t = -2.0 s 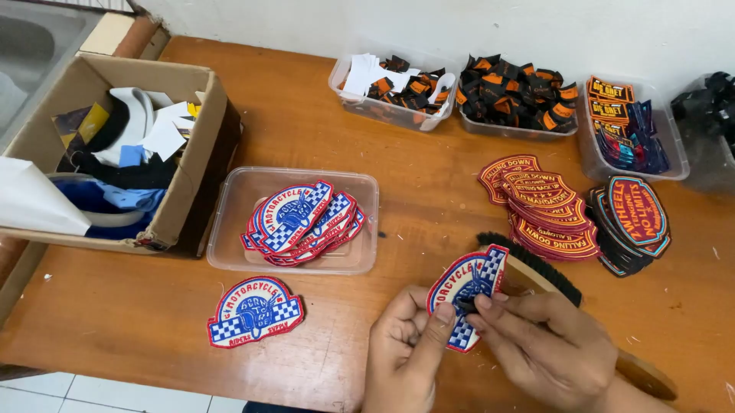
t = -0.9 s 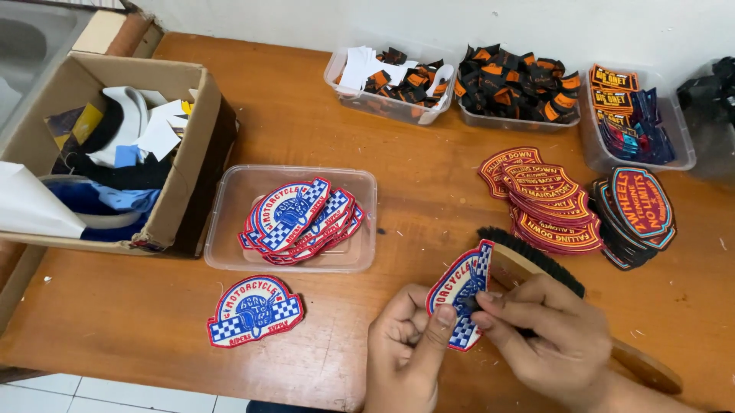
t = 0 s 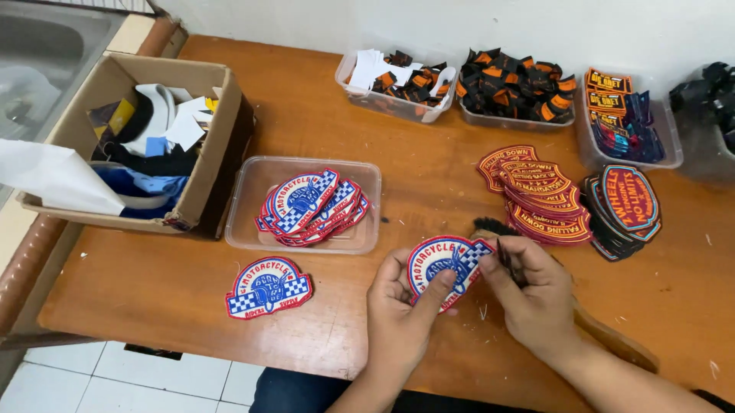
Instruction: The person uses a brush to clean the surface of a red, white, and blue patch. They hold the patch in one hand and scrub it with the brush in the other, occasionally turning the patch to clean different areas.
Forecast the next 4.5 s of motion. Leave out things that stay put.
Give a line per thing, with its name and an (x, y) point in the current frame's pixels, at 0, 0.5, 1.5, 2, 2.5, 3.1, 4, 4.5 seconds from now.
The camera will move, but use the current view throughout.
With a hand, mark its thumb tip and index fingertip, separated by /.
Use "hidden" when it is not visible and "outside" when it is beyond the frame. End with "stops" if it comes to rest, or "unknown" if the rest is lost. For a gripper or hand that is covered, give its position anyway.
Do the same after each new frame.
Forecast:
red, white and blue motorcycle patch: (448, 271) (443, 262) (437, 266) (432, 261) (436, 262) (433, 260) (442, 265) (444, 263)
small black thread snips: (509, 262) (508, 259) (498, 249) (469, 274) (466, 272) (478, 268) (472, 270) (472, 273)
left hand: (449, 273)/(433, 264) (436, 269)/(431, 255) (445, 280)/(443, 260) (445, 285)/(426, 250) (452, 287)/(434, 256) (447, 285)/(431, 262) (454, 292)/(440, 268) (458, 293)/(441, 272)
right hand: (487, 260)/(481, 244) (484, 254)/(486, 225) (476, 262)/(491, 233) (481, 261)/(486, 263) (476, 259)/(483, 253) (496, 252)/(509, 271) (486, 261)/(506, 275) (486, 265)/(516, 285)

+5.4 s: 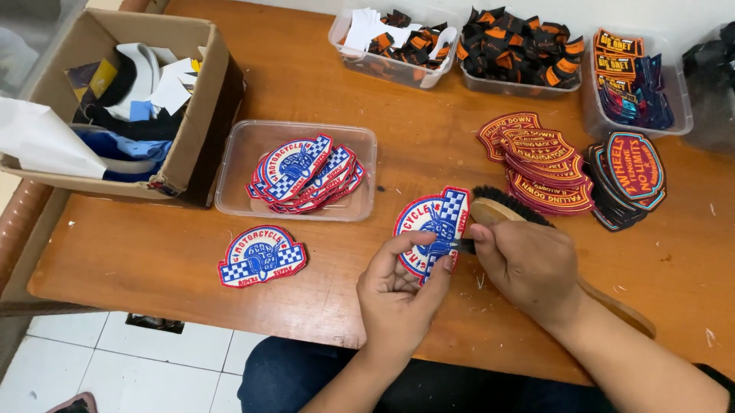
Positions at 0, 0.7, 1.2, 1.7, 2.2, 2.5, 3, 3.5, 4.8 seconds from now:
small black thread snips: (466, 245) (461, 246) (460, 247) (460, 245) (461, 246) (468, 248) (466, 250) (464, 250) (494, 243)
left hand: (447, 261)/(434, 243) (446, 260)/(432, 241) (448, 261)/(434, 242) (448, 260)/(437, 245) (449, 261)/(436, 245) (448, 261)/(434, 243) (452, 265)/(439, 245) (451, 264)/(437, 243) (430, 256)/(427, 235)
right hand: (480, 234)/(498, 252) (474, 233)/(495, 255) (476, 231)/(500, 257) (477, 223)/(492, 247) (477, 225)/(487, 241) (484, 224)/(504, 253) (481, 232)/(503, 256) (478, 231)/(505, 257) (449, 253)/(460, 241)

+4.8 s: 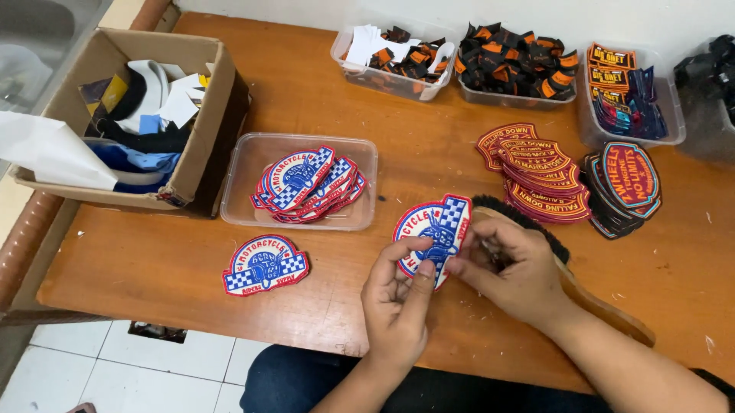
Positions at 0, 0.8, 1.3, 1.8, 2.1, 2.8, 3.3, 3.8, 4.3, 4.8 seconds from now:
small black thread snips: (491, 252) (464, 256) (462, 256) (461, 257) (466, 258) (466, 264) (465, 263) (466, 278) (461, 280) (473, 265)
left hand: (429, 266)/(426, 245) (450, 274)/(428, 242) (451, 274)/(429, 243) (452, 275)/(429, 246) (455, 278)/(432, 248) (441, 276)/(423, 243) stops
right hand: (448, 263)/(458, 250) (476, 246)/(493, 264) (475, 245)/(495, 265) (476, 242)/(498, 266) (483, 243)/(498, 269) (481, 250)/(498, 272) (479, 247)/(493, 269) (477, 263)/(491, 274) (469, 266)/(493, 281) (487, 250)/(500, 268)

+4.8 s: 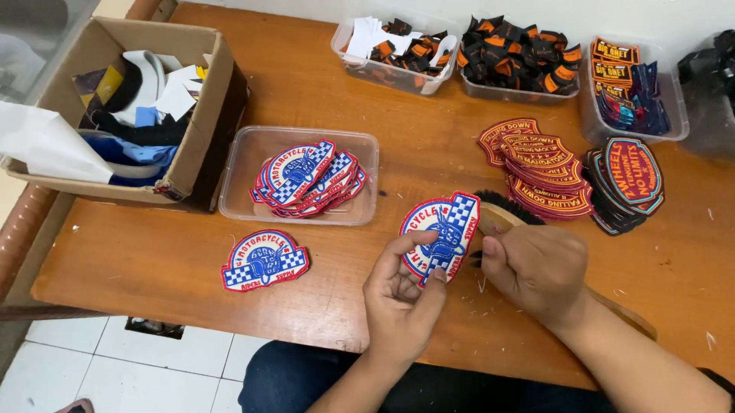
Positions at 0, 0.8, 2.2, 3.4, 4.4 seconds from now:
red, white and blue motorcycle patch: (441, 236) (445, 241) (446, 261) (451, 268) (451, 287)
small black thread snips: (477, 258) (517, 242) (515, 253) (494, 260) (480, 256)
left hand: (443, 271)/(433, 239) (443, 275)/(407, 213) (440, 261)/(432, 245) (456, 266)/(454, 239) (446, 260)/(453, 247)
right hand: (491, 243)/(503, 262) (520, 267)/(498, 239) (492, 241)/(483, 247) (465, 247)/(465, 239) (490, 248)/(485, 256)

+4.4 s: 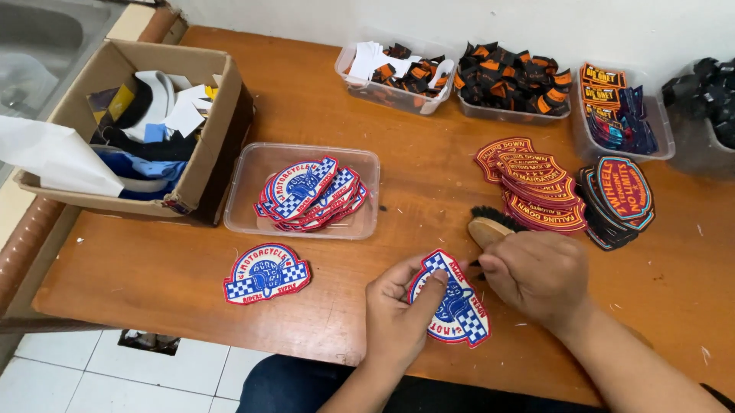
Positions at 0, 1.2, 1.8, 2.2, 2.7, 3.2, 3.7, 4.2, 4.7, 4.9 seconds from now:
red, white and blue motorcycle patch: (449, 299) (457, 298) (438, 275) (441, 279) stops
small black thread snips: (478, 268) (474, 265) (452, 256) (453, 258) (452, 257) stops
left hand: (444, 272)/(451, 260) (455, 279)/(462, 260) (428, 263)/(433, 239) (432, 268)/(442, 245) stops
right hand: (487, 261)/(482, 268) (490, 249)/(497, 268) (449, 267)/(454, 237) (452, 268)/(454, 243) (453, 266)/(453, 243) (453, 266)/(452, 242) (453, 266)/(454, 243) (455, 266)/(454, 247) stops

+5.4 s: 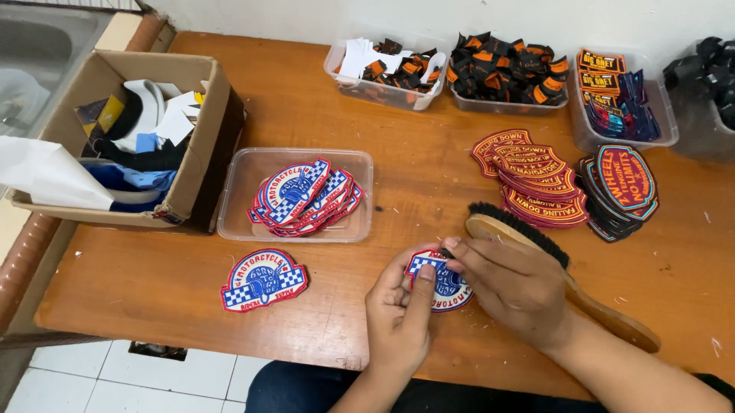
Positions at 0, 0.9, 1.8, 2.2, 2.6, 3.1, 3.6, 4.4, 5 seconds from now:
red, white and blue motorcycle patch: (441, 281) (454, 289) (452, 289) (424, 287) (417, 288) (433, 280) (486, 215) (501, 262) (493, 241)
small black thread snips: (448, 255) (488, 256) (492, 257) (490, 269) (490, 264) (502, 260) (562, 230) (569, 249) (564, 240)
left hand: (429, 269)/(437, 247) (436, 273)/(454, 256) (429, 268)/(438, 267) (388, 267)/(398, 271) (377, 270)/(384, 276) (385, 265)/(398, 283) (467, 230)/(452, 204) (455, 224)/(471, 214) (467, 232)/(467, 230)
right hand: (455, 265)/(451, 246) (463, 248)/(461, 243) (458, 245)/(459, 257) (455, 269)/(450, 279) (473, 272)/(457, 282) (475, 258)/(474, 275) (532, 230)/(529, 247) (529, 245)/(538, 254) (524, 233)/(543, 252)

